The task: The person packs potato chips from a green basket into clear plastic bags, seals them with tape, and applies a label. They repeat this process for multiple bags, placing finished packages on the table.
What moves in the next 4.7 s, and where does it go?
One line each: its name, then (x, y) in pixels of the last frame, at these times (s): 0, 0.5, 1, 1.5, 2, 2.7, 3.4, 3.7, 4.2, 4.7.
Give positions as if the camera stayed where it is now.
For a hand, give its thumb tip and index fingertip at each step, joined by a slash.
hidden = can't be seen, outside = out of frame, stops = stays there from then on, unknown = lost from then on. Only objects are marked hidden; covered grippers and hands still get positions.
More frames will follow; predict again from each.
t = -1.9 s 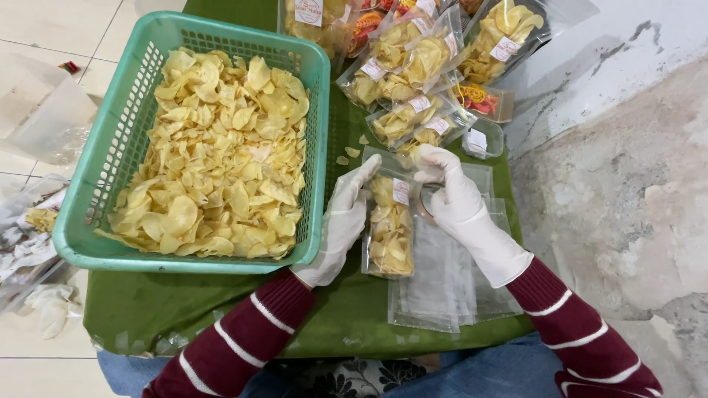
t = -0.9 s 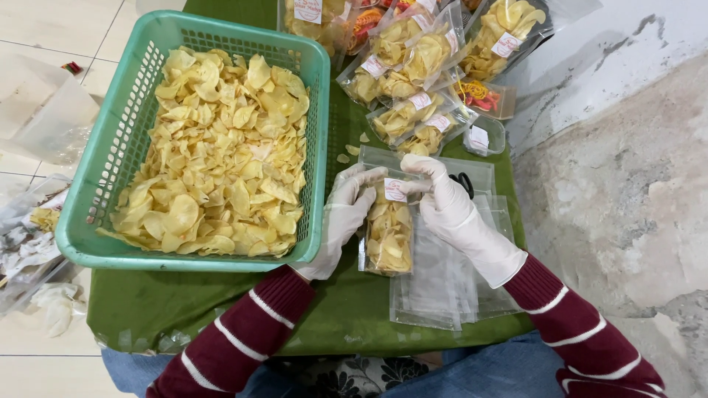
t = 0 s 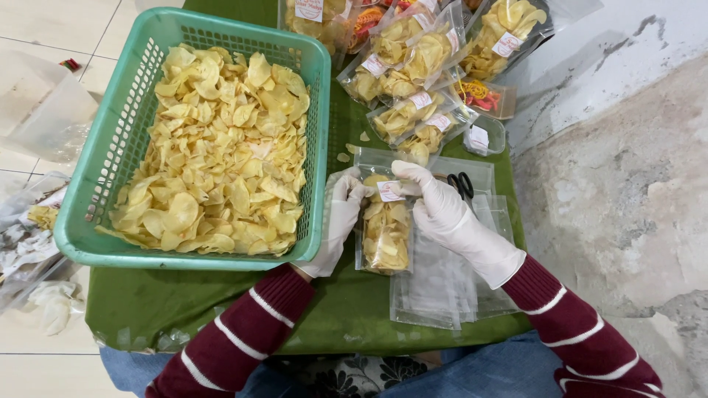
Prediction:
left hand: (371, 190)/(366, 196) (341, 192)/(344, 206) (334, 184)/(339, 189) (331, 183)/(333, 193) (324, 185)/(327, 206) (341, 180)/(333, 185) (354, 179)/(356, 176) (361, 189)/(354, 173) (366, 188)/(361, 170) (369, 186)/(363, 171)
right hand: (425, 206)/(398, 169) (411, 204)/(383, 179) (392, 212)/(374, 186) (375, 217)/(363, 187) (365, 201)/(358, 180) (391, 215)/(365, 190) (353, 187)/(364, 188) (353, 191)/(364, 193) (380, 179)/(380, 180) (423, 191)/(437, 154)

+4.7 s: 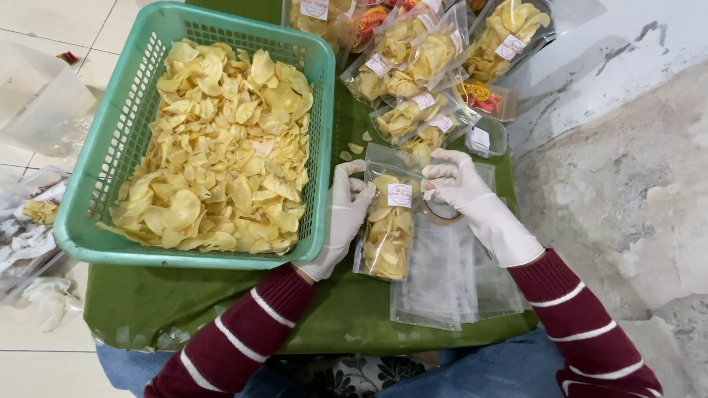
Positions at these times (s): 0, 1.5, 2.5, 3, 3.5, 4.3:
labeled clear bag of potato chips: (389, 216) (395, 205) (397, 200) (393, 204) (387, 202) (437, 109)
left hand: (371, 186)/(366, 171) (370, 178)/(362, 168) (355, 162)/(362, 171) (382, 176)/(377, 198) (372, 174)/(367, 196) (360, 161)/(372, 165)
right hand: (426, 192)/(439, 155) (406, 189)/(410, 170) (416, 192)/(418, 173) (410, 185)/(413, 176) (405, 196)/(408, 172) (438, 138)/(444, 120)

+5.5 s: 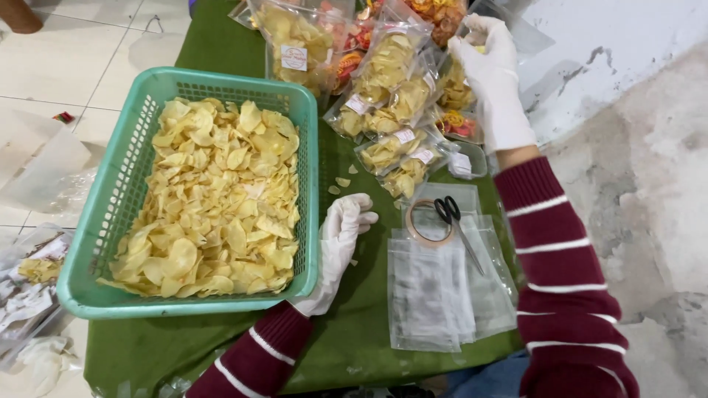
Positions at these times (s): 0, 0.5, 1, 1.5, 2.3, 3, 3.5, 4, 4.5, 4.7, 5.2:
labeled clear bag of potato chips: (457, 80) (473, 75) stops
empty clear plastic zip bag: (424, 293) (424, 293) (424, 293) (416, 290) (420, 249) (397, 215) stops
left hand: (350, 204)/(367, 200) (355, 205)/(369, 204) (371, 212)/(379, 213) (372, 216)/(380, 219) (392, 234)/(395, 230) (425, 284)/(421, 215) (415, 282)/(416, 213) stops
right hand: (454, 42)/(467, 22) (450, 221)/(449, 213) (402, 268)/(407, 236) (400, 239)/(407, 238) (452, 212)/(452, 205) (430, 225)/(432, 227) (411, 235)/(414, 237) (416, 233)/(416, 231) (415, 243)/(412, 240) (414, 244)/(413, 243) (418, 245)/(418, 243)

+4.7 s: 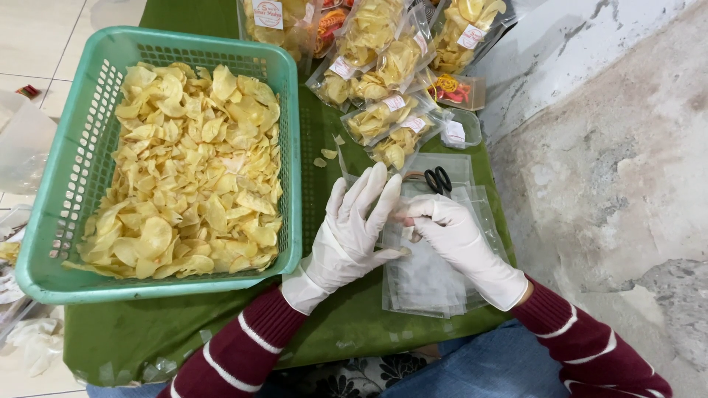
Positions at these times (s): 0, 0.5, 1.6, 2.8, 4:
left hand: (400, 257)/(399, 182) (402, 256)/(397, 182) (412, 237)/(405, 198) (372, 236)/(371, 247) (360, 207)/(365, 227)
right hand: (401, 216)/(400, 215) (406, 218)/(405, 215) (400, 220)/(397, 214) (400, 230)/(405, 230) (389, 203)/(367, 192)

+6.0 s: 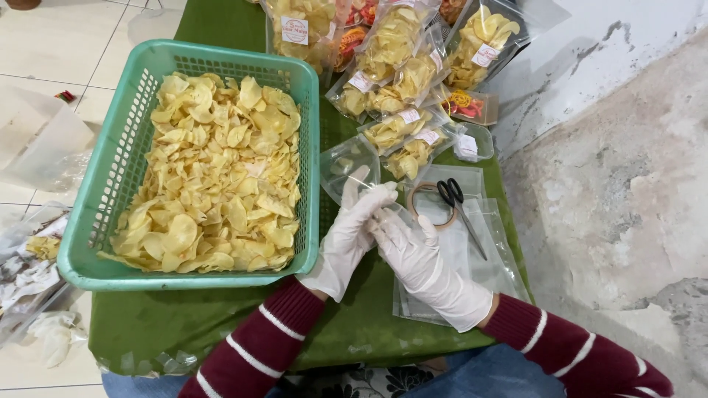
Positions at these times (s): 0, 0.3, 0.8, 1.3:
empty clear plastic zip bag: (367, 189) (371, 193) (363, 204) (369, 192)
left hand: (383, 192)/(368, 169) (405, 209)/(382, 175) (368, 187)/(354, 166) (398, 219)/(367, 169)
right hand: (420, 216)/(388, 208) (427, 212)/(396, 205) (377, 259)/(375, 224) (368, 259)/(376, 218)

